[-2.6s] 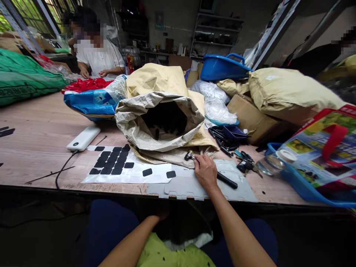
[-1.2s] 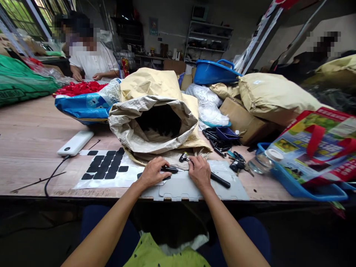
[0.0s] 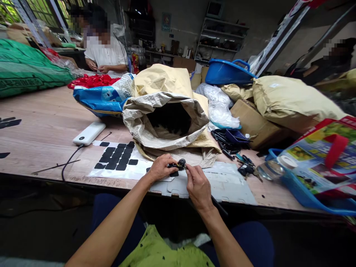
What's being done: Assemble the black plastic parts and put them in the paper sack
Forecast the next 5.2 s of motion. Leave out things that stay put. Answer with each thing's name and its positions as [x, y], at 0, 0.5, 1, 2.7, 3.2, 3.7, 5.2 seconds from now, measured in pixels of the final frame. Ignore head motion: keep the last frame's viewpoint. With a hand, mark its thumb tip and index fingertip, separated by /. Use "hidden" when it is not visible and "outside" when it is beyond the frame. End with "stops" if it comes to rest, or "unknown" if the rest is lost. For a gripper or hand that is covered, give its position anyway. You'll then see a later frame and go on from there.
small hammer with black handle: [197, 182] [207, 177] [213, 174] stops
left hand: [172, 169]/[173, 165] [172, 169]/[172, 166] [173, 170]/[172, 165] [176, 121]/[173, 123] unknown
right hand: [184, 171]/[180, 164] [193, 164]/[190, 159] [195, 163]/[193, 159] stops

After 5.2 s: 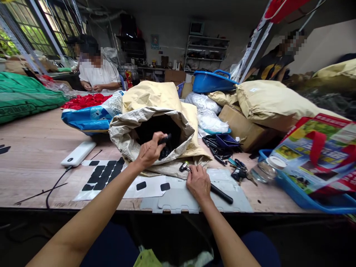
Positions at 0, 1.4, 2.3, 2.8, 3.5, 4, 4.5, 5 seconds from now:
small hammer with black handle: [205, 183] [180, 204] [177, 202] [179, 205] [200, 193] stops
black plastic part: [163, 140] [160, 183] [161, 183] [161, 183] [164, 183] [180, 263] hidden hidden
left hand: [158, 145]/[160, 133] [157, 188]/[158, 183] [157, 187]/[156, 184] [156, 187]/[156, 184] [157, 188]/[158, 183] outside/[175, 259] [164, 242]/[166, 234] [136, 145]/[139, 141]
right hand: [185, 173]/[185, 169] [170, 199]/[167, 188] [167, 199]/[163, 184] [171, 199]/[167, 186] [187, 185]/[186, 179] stops

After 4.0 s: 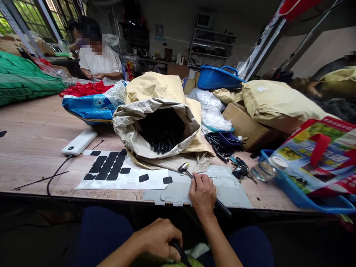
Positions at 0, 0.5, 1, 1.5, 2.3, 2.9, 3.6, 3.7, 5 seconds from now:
small hammer with black handle: [204, 190] [204, 189] [203, 189] [204, 190] [189, 194] [190, 195] [205, 188] stops
black plastic part: hidden hidden hidden [164, 164] [166, 175] [166, 176] [173, 214] [172, 239] hidden
left hand: [173, 261]/[175, 249] [163, 233]/[166, 226] [140, 138]/[143, 134] [158, 166]/[160, 159] [163, 179]/[162, 175] [163, 179]/[162, 175] [169, 219]/[171, 212] [166, 240]/[169, 233] unknown
right hand: [190, 181]/[189, 174] [190, 181]/[189, 175] [190, 181]/[189, 175] [190, 181]/[189, 174] [180, 186]/[175, 181] [181, 188]/[177, 182] [192, 180]/[190, 173] stops

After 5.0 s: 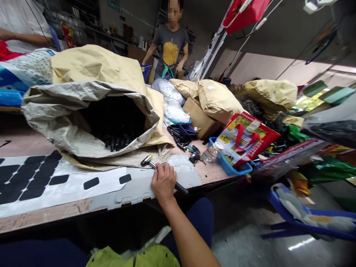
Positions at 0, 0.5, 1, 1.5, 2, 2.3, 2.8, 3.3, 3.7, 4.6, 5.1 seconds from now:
small hammer with black handle: [164, 177] [164, 175] [165, 175] [164, 175] [165, 176] [165, 175] [151, 182] [149, 182] [151, 183] [164, 171] [164, 173]
black plastic part: hidden hidden hidden hidden [129, 168] [130, 168] [126, 169] [128, 169] [126, 169] [129, 170] [141, 235]
right hand: [151, 172]/[151, 166] [151, 172]/[151, 167] [152, 171]/[151, 165] [153, 170]/[151, 165] [152, 171]/[151, 165] [153, 169]/[151, 165] [140, 178]/[137, 174] [138, 178]/[134, 171] [142, 177]/[139, 173] [152, 167]/[151, 162] [152, 167]/[151, 162]

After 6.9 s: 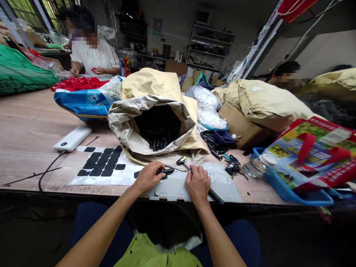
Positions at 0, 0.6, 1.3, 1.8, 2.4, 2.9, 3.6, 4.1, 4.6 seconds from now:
small hammer with black handle: [199, 181] [192, 180] [182, 190] [192, 184] [199, 181] stops
black plastic part: [165, 171] [164, 171] [162, 170] [164, 170] [163, 171] [178, 227] hidden hidden hidden
left hand: [160, 174]/[160, 171] [159, 175]/[159, 170] [158, 174]/[159, 170] [159, 174]/[159, 171] [160, 174]/[160, 171] [171, 230]/[175, 225] [162, 222]/[162, 219] [150, 144]/[149, 147] [148, 147]/[144, 149]
right hand: [186, 173]/[185, 167] [182, 173]/[179, 167] [171, 180]/[168, 175] [180, 176]/[178, 171] [186, 173]/[185, 168] stops

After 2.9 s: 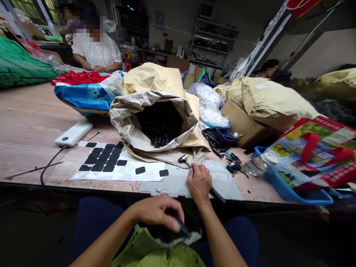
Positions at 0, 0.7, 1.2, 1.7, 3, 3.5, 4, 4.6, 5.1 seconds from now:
small hammer with black handle: [200, 179] [200, 180] [201, 180] [201, 180] [193, 179] [184, 188] [194, 180] [202, 179] [203, 179]
black plastic part: hidden hidden hidden hidden [166, 168] [164, 168] [166, 167] [166, 167] [170, 219]
left hand: [172, 226]/[176, 221] [162, 217]/[163, 215] [152, 141]/[150, 144] [149, 144]/[145, 145] [162, 172]/[162, 168] [162, 171]/[163, 167] [162, 171]/[162, 167] [162, 169]/[162, 167] [174, 228]/[165, 227]
right hand: [188, 171]/[187, 165] [188, 170]/[187, 165] [188, 171]/[187, 165] [188, 171]/[187, 166] [184, 172]/[181, 165] [173, 179]/[169, 170] [184, 172]/[181, 165] [189, 170]/[188, 164] [189, 171]/[188, 165]

